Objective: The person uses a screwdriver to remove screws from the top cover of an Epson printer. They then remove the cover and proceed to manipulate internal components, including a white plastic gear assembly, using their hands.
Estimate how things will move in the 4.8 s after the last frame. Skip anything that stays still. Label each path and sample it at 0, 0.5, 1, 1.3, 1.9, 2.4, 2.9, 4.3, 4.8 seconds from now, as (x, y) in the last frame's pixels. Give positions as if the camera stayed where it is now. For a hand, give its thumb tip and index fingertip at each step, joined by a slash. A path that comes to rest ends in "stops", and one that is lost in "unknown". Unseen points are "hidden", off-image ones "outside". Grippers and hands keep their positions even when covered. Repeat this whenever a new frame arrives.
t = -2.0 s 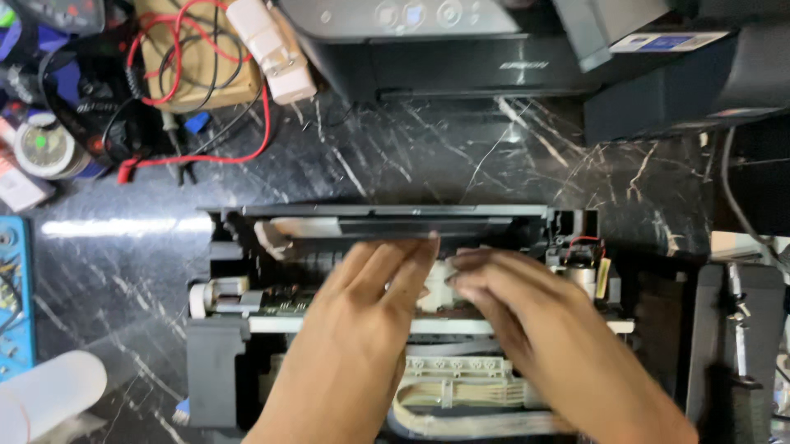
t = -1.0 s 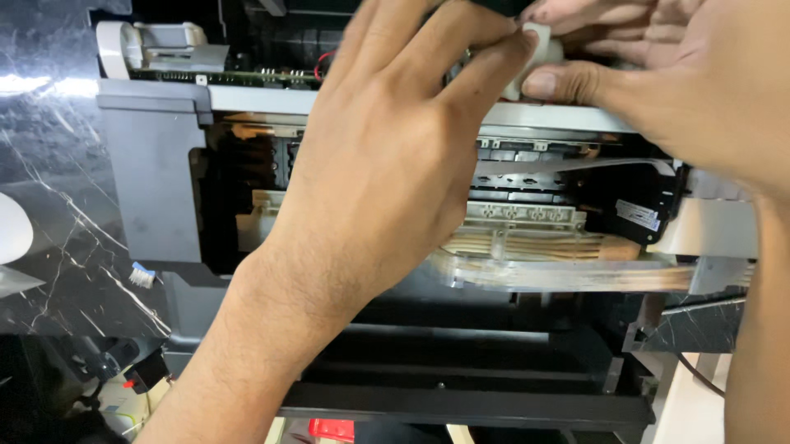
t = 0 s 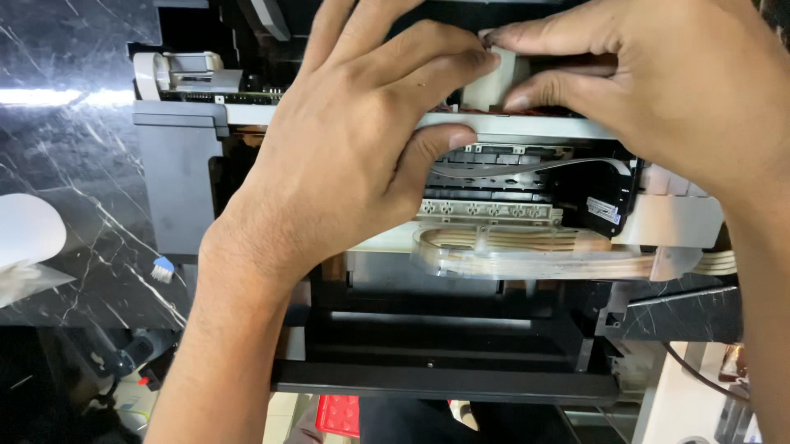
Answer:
small white plastic cover piece: (494, 79) (484, 81) (481, 88) (486, 85) (515, 59) (516, 69) (514, 72) (525, 27) outside
left hand: (470, 125)/(479, 66) (473, 140)/(478, 62) (482, 136)/(477, 62) (485, 138)/(476, 68) (512, 96)/(472, 45) (508, 62)/(507, 67) (509, 38)/(509, 47) outside (571, 55)/outside
right hand: (514, 86)/(499, 38) (508, 74)/(481, 56) (491, 91)/(499, 66) (490, 107)/(484, 56) (567, 65)/(528, 33) (568, 79)/(521, 64) (567, 76)/(529, 40) (558, 55)/(537, 3) (581, 112)/outside

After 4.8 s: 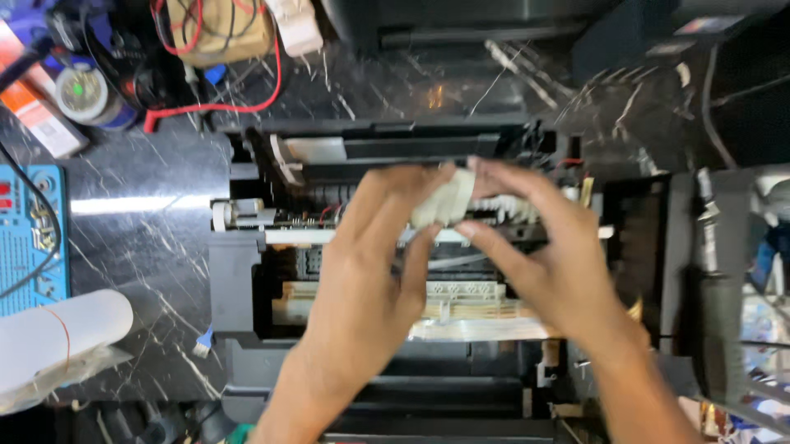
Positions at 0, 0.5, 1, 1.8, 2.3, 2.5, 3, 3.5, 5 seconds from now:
small white plastic cover piece: (446, 200) (545, 221) outside outside stops
left hand: (426, 222)/(450, 170) (542, 260)/(570, 192) (440, 223)/(397, 123) (353, 227)/(343, 164) (414, 228)/(457, 233) (417, 227)/(452, 215) (406, 251)/(446, 212) (748, 290)/(750, 265) outside
right hand: (459, 235)/(478, 165) (560, 254)/(593, 188) outside outside (557, 230)/(548, 205) (568, 213)/(554, 191) (575, 214)/(568, 178) (766, 297)/outside outside

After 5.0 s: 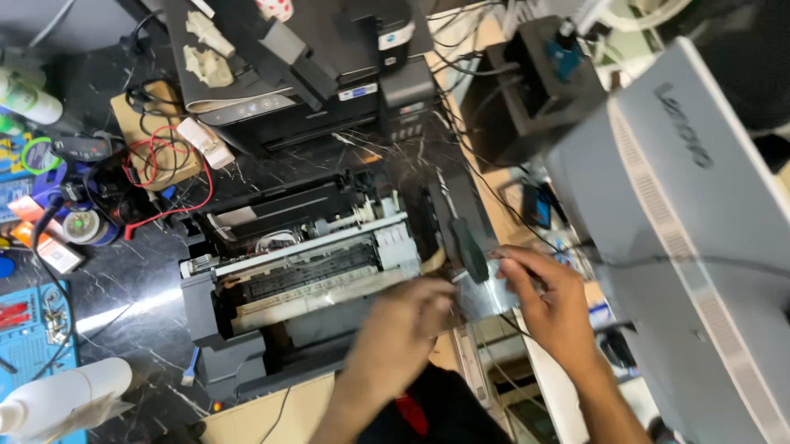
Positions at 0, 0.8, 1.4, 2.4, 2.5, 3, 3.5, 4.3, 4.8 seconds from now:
left hand: (446, 300)/(457, 294) (328, 224)/(340, 223) (348, 228)/(346, 228) (346, 227)/(344, 230) (346, 228)/(341, 232) (350, 225)/(350, 223) (350, 227)/(351, 221) stops
right hand: (507, 264)/(492, 256) (402, 184)/(392, 192) (403, 190)/(411, 205) (407, 194)/(401, 201) (406, 195)/(394, 196) (406, 195)/(396, 200) (408, 199)/(401, 208) (399, 194)/(404, 206) (404, 177)/(405, 194)

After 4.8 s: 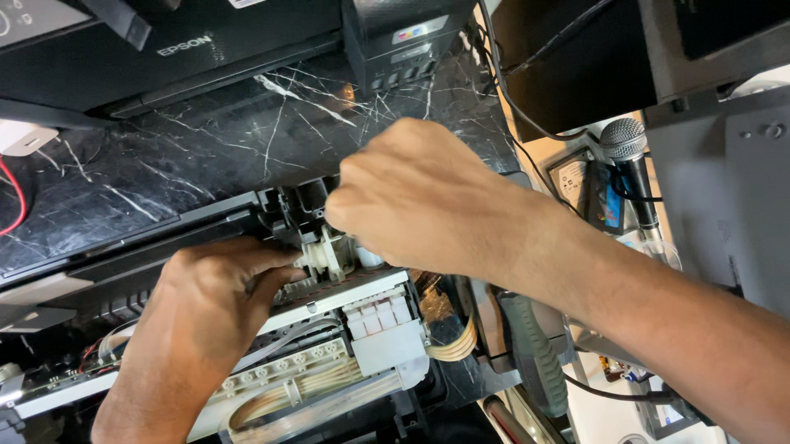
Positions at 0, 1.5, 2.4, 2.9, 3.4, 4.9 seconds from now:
left hand: (296, 273)/(300, 255) (293, 278)/(297, 259) (294, 271)/(298, 262) (289, 270)/(295, 264) (289, 274)/(292, 273) (300, 278)/(297, 262)
right hand: (402, 184)/(406, 234) (384, 236)/(391, 263) (407, 214)/(404, 240) (376, 197)/(402, 228) (361, 217)/(396, 232) (403, 230)/(399, 254)

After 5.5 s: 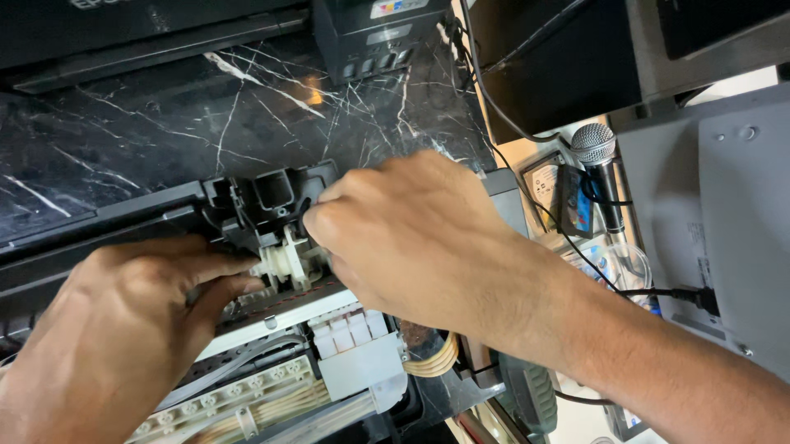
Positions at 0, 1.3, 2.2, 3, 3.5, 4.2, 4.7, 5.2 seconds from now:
left hand: (254, 290)/(253, 265) (252, 283)/(254, 273) (257, 277)/(259, 268) (265, 279)/(258, 269) (255, 280)/(262, 275) (268, 283)/(265, 268) (266, 280)/(264, 274) (267, 276)/(265, 268)
right hand: (363, 226)/(382, 259) (357, 245)/(349, 260) (376, 230)/(385, 266) (369, 240)/(389, 280) (376, 247)/(395, 273) (378, 241)/(393, 274) (365, 237)/(362, 244) (357, 246)/(333, 229)

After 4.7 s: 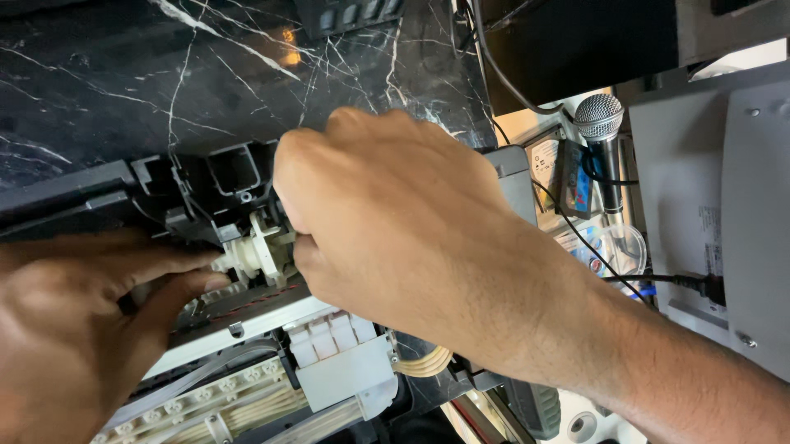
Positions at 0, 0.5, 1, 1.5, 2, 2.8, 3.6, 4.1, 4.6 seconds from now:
left hand: (223, 272)/(222, 264) (224, 267)/(222, 258) (218, 270)/(220, 263) (216, 272)/(215, 262) (213, 274)/(220, 263) (222, 278)/(213, 266) (215, 268)/(211, 259) (208, 258)/(223, 266) (212, 266)/(207, 254)
right hand: (339, 223)/(337, 231) (329, 234)/(300, 213) (311, 232)/(279, 205) (321, 214)/(290, 193) (304, 225)/(278, 190) (318, 236)/(313, 206) (353, 243)/(319, 259) (337, 272)/(322, 291) (387, 265)/(321, 242)

